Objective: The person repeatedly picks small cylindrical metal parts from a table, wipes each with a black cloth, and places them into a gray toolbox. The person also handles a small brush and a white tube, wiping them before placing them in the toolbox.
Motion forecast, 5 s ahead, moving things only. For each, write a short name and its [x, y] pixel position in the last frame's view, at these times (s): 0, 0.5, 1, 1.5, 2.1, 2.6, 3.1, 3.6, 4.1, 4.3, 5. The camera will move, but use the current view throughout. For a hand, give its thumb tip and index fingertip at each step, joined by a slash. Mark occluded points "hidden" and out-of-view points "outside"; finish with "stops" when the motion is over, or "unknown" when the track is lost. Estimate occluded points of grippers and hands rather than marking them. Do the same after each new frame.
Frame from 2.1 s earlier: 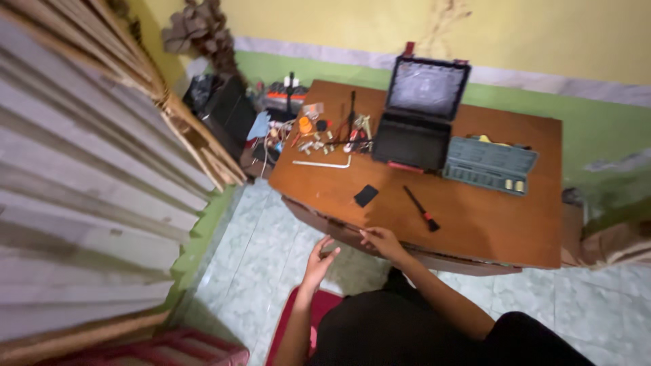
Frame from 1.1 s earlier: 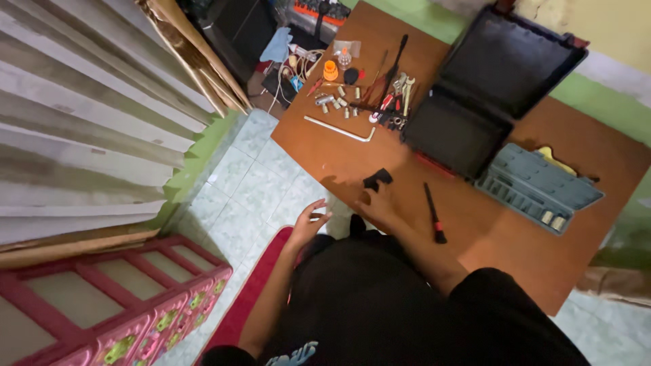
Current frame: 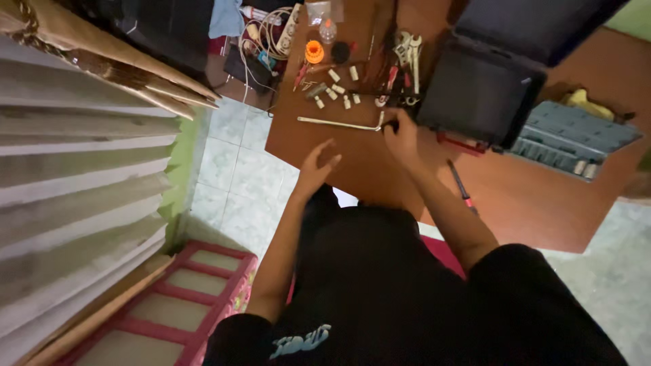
small black cloth: [392, 125] hidden hidden hidden [385, 172] [415, 218] [452, 236] [461, 234] [455, 250] [454, 252] [468, 249]
cylindrical metal socket: [354, 73] [354, 73] [358, 78] [359, 88] [376, 172] [410, 227] [437, 251] [448, 254] [451, 256] [453, 257] [479, 268]
left hand: [337, 159]/[331, 142] [341, 143]/[336, 124] [342, 140]/[338, 122] [343, 150]/[338, 127] [361, 180]/[365, 161] [386, 216]/[387, 204] [403, 216]/[405, 213] [406, 215]/[407, 213] [410, 214]/[414, 213] [412, 212]/[414, 213] [421, 217]/[422, 215]
right hand: [389, 125]/[389, 111] [362, 95]/[368, 85] [361, 93]/[373, 94] [358, 101]/[370, 101] [369, 172]/[375, 166] [388, 211]/[398, 208] [423, 224]/[423, 212] [453, 217]/[452, 207] [429, 234]/[431, 223] [430, 235]/[431, 227] [447, 227]/[448, 208]

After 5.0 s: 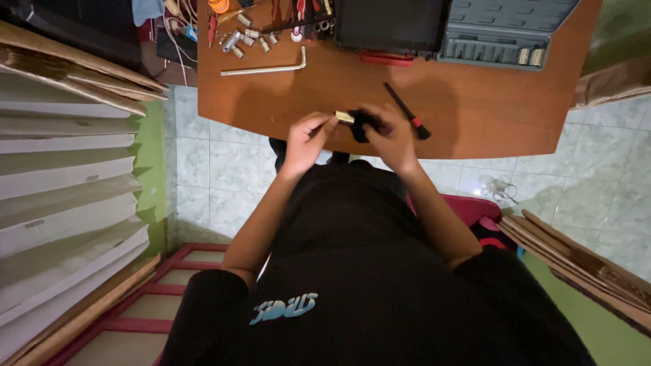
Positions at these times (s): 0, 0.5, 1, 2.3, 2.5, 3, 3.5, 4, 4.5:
small black cloth: [362, 124] [379, 120] [380, 108] [352, 118] [350, 120] [354, 121] [360, 121] stops
right hand: [366, 128]/[361, 106] [394, 117]/[383, 118] [380, 114]/[385, 100] [353, 121]/[349, 106] [349, 130]/[350, 111] [346, 129]/[347, 112] [356, 124]/[349, 116] [359, 129]/[357, 119] [358, 125]/[353, 113]

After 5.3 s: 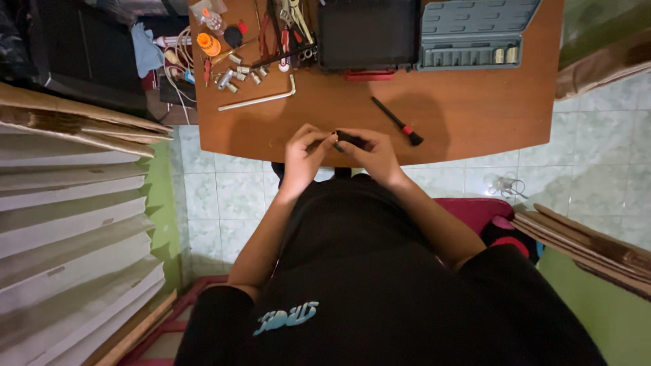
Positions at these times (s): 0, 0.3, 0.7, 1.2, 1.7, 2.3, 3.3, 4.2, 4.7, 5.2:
small black cloth: [348, 139] [351, 139] [356, 138] [347, 137] [352, 136] [352, 133] [354, 136] [350, 138] [351, 130] [369, 128]
left hand: [333, 139]/[333, 136] [333, 135]/[334, 135] [335, 143]/[336, 137] [336, 141]/[338, 137] [338, 145]/[339, 140] [341, 146]/[341, 139] [336, 142]/[339, 138] [316, 145]/[316, 140] [320, 150]/[320, 145] [327, 148]/[323, 146]
right hand: [343, 145]/[337, 132] [341, 146]/[337, 133] [350, 140]/[342, 126] [350, 143]/[346, 126] [352, 138]/[343, 127] [357, 135]/[346, 127] [350, 143]/[345, 126] [344, 143]/[342, 135] [352, 137]/[347, 133] [368, 141]/[366, 132]

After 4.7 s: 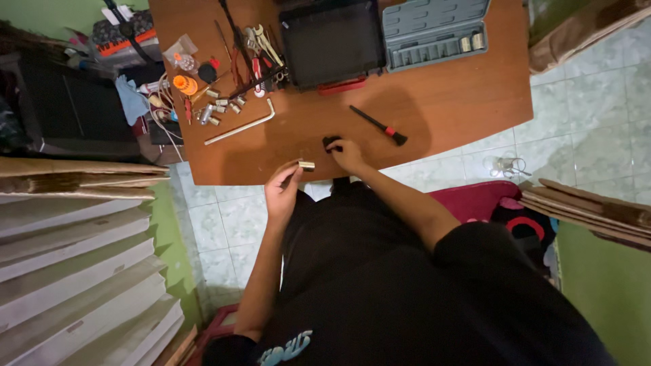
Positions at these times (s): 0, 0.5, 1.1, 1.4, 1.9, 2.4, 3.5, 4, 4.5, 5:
cylindrical metal socket: [306, 165] [314, 164] [341, 185] [351, 196] [366, 198] [405, 181] [487, 87] [474, 59] [462, 54] [461, 56]
left hand: [299, 172]/[299, 166] [306, 168]/[302, 166] [332, 185]/[327, 167] [339, 196]/[336, 180] [356, 198]/[354, 187] [387, 180]/[389, 172] [455, 110]/[446, 94] [451, 94]/[440, 75] [454, 90]/[439, 72] [455, 90]/[440, 74]
right hand: [333, 149]/[328, 146] [348, 151]/[345, 143] [349, 192]/[338, 175] [355, 208]/[346, 188] [368, 209]/[365, 189] [405, 193]/[402, 171] [482, 100]/[482, 81] [471, 73]/[472, 55] [462, 68]/[460, 52] [460, 69]/[458, 55]

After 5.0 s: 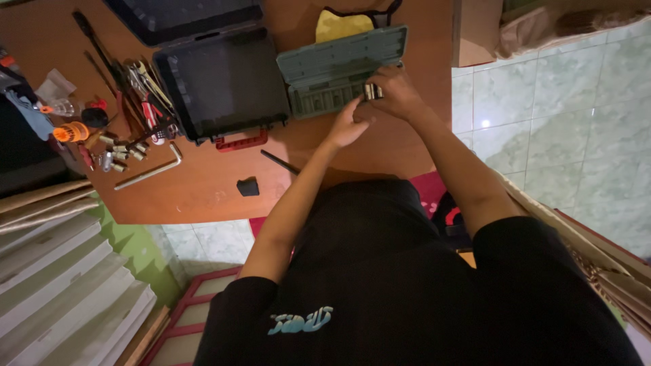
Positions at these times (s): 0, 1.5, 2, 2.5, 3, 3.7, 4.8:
cylindrical metal socket: [368, 91] [367, 96] [358, 79] stops
left hand: [372, 120]/[360, 96] [374, 125]/[364, 96] [355, 146]/[347, 121] [330, 175]/[319, 152] [288, 209]/[277, 190] [207, 289]/[193, 278] [175, 297]/[168, 292]
right hand: [372, 102]/[370, 85] [372, 105]/[368, 87] [399, 121]/[403, 109] [358, 156]/[360, 144] [301, 196]/[298, 183] [208, 266]/[204, 257] [161, 255]/[155, 248]

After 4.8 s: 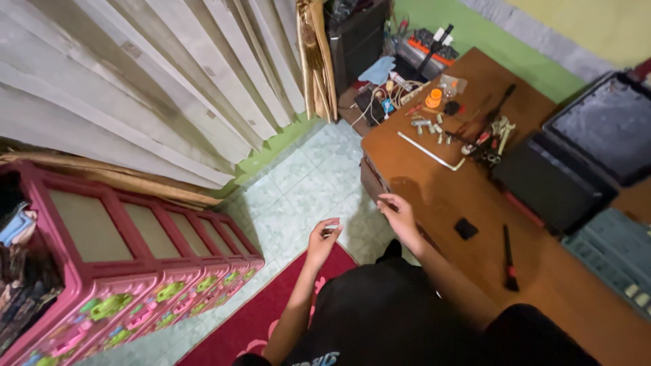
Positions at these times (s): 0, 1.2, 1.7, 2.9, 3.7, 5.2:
small black cloth: [466, 228] [466, 228] [466, 228] hidden hidden [473, 245]
cylindrical metal socket: [439, 118] [439, 118] [439, 118] [450, 142] [451, 140] [471, 215]
left hand: [340, 229]/[338, 220] [393, 188]/[392, 181] [410, 171]/[409, 164] [429, 149]/[431, 139] [425, 151]/[425, 141] [471, 223]/[473, 209]
right hand: [379, 204]/[379, 197] [435, 188]/[439, 183] [444, 181]/[447, 178] [447, 147]/[453, 144] [447, 143]/[453, 140] [483, 236]/[484, 238]

